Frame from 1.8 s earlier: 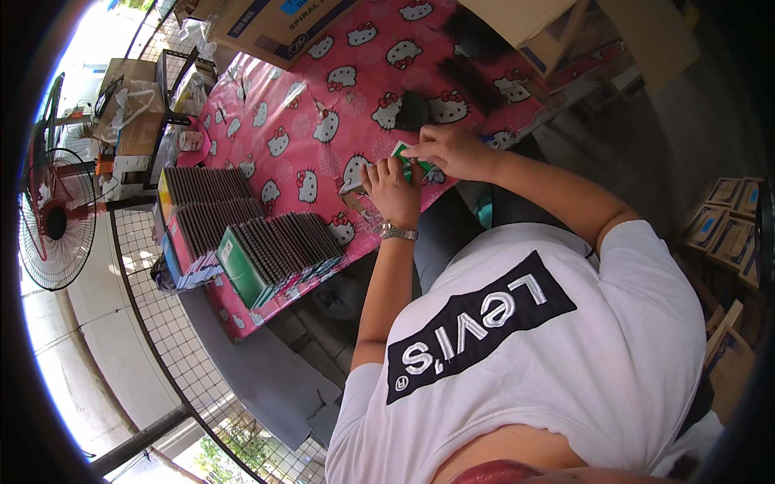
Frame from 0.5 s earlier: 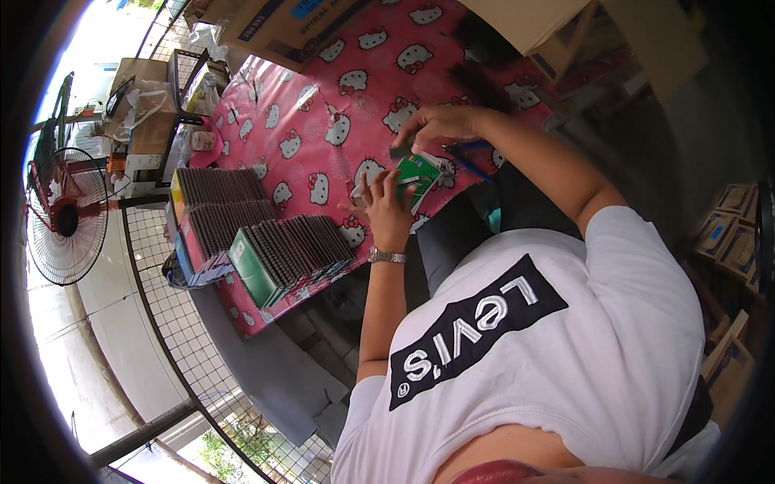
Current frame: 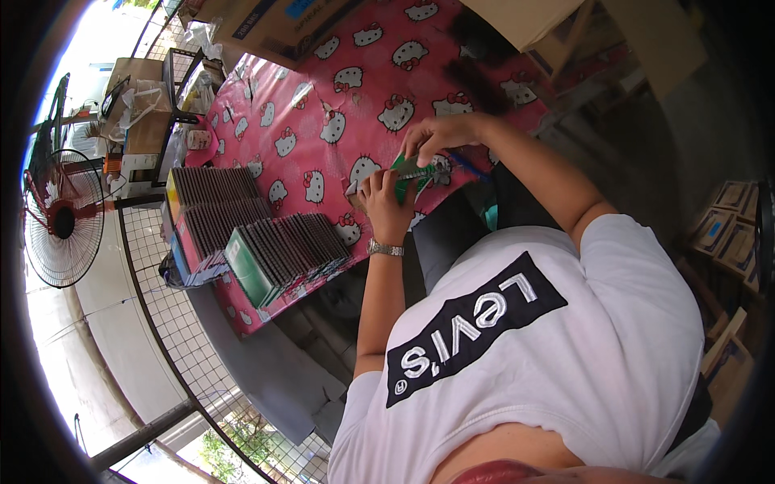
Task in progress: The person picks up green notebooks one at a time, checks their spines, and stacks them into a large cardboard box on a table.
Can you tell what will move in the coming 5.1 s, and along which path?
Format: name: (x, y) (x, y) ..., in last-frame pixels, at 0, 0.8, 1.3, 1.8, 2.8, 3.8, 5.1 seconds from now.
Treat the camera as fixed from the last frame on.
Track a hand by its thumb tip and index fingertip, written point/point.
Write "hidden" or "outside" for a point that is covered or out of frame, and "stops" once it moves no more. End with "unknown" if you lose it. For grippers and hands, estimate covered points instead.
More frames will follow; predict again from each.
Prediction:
green spiral notebook: (403, 179) (395, 179) (392, 176) (392, 164) (242, 279) (246, 271) (246, 271)
dark green rubber pad: (411, 159) (391, 166) (401, 122) (418, 113) stops
blue-handled pliers: (465, 161) (465, 161) (465, 161) (440, 187) (473, 148) stops
black spiral coil: hidden hidden hidden hidden hidden (462, 79) (430, 168)
left hand: (412, 182)/(397, 171) (383, 189)/(376, 178) (378, 187)/(373, 180) (378, 188)/(374, 178) (222, 247)/(216, 236) (425, 187)/(416, 175) (414, 181)/(408, 165)
right hand: (427, 162)/(413, 163) (403, 165)/(392, 163) (404, 136)/(392, 116) (448, 197)/(437, 164) (459, 105)/(457, 89) (463, 84)/(452, 72) (431, 156)/(423, 151)

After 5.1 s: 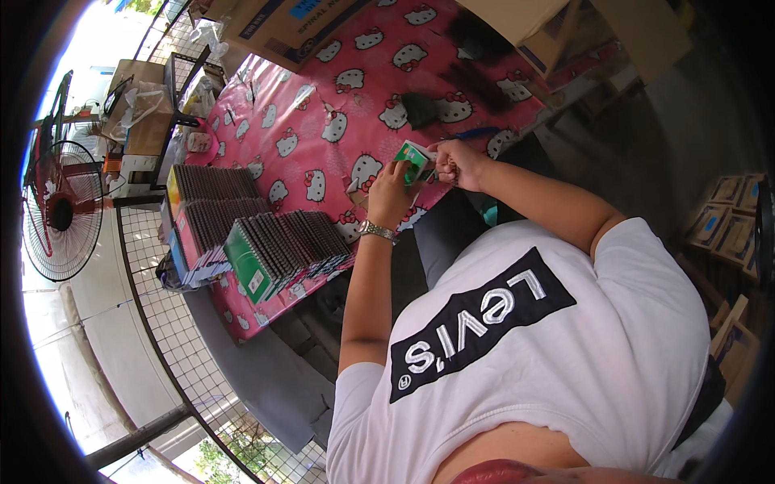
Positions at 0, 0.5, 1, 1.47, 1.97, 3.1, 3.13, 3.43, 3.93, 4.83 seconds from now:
dark green rubber pad: (419, 110) (419, 110) (419, 110) (419, 110) (407, 149) (441, 106) (441, 106) (432, 105) (426, 146) (395, 151)
black spiral coil: (431, 165) (421, 154) (415, 157) (409, 166) (404, 174) (411, 169) (411, 169) (413, 167) (413, 170) (405, 168)
left hand: (416, 177)/(410, 161) (401, 168)/(398, 160) (402, 166)/(398, 156) (411, 167)/(405, 153) (402, 178)/(393, 168) (414, 172)/(404, 163) (414, 172)/(404, 163) (412, 174)/(401, 166) (408, 180)/(396, 170) (393, 176)/(385, 165)
right hand: (433, 152)/(424, 148) (422, 150)/(409, 146) (423, 154)/(412, 152) (423, 164)/(411, 151) (412, 145)/(402, 151) (421, 167)/(421, 156) (420, 168)/(420, 156) (416, 141)/(414, 129) (423, 154)/(409, 153) (396, 150)/(389, 153)

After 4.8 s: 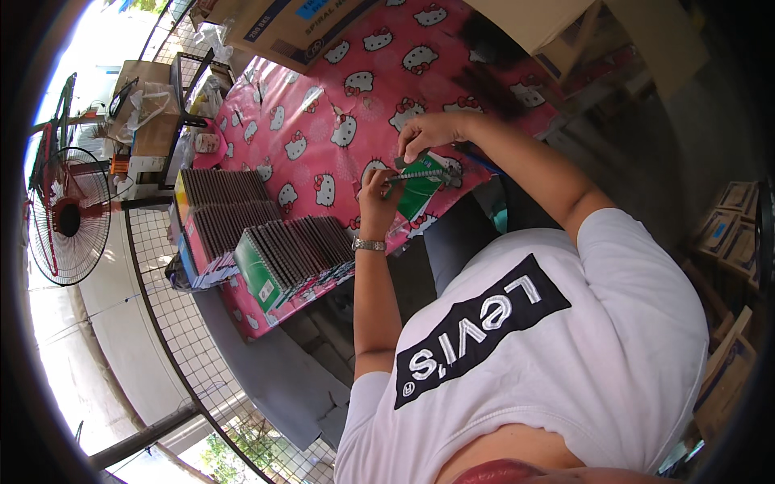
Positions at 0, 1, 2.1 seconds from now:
green spiral notebook: (413, 177) (394, 186) (415, 180)
dark green rubber pad: (406, 160) (427, 123) (410, 162)
right hand: (406, 157)/(399, 159) (405, 184)/(406, 174) (407, 153)/(393, 163)

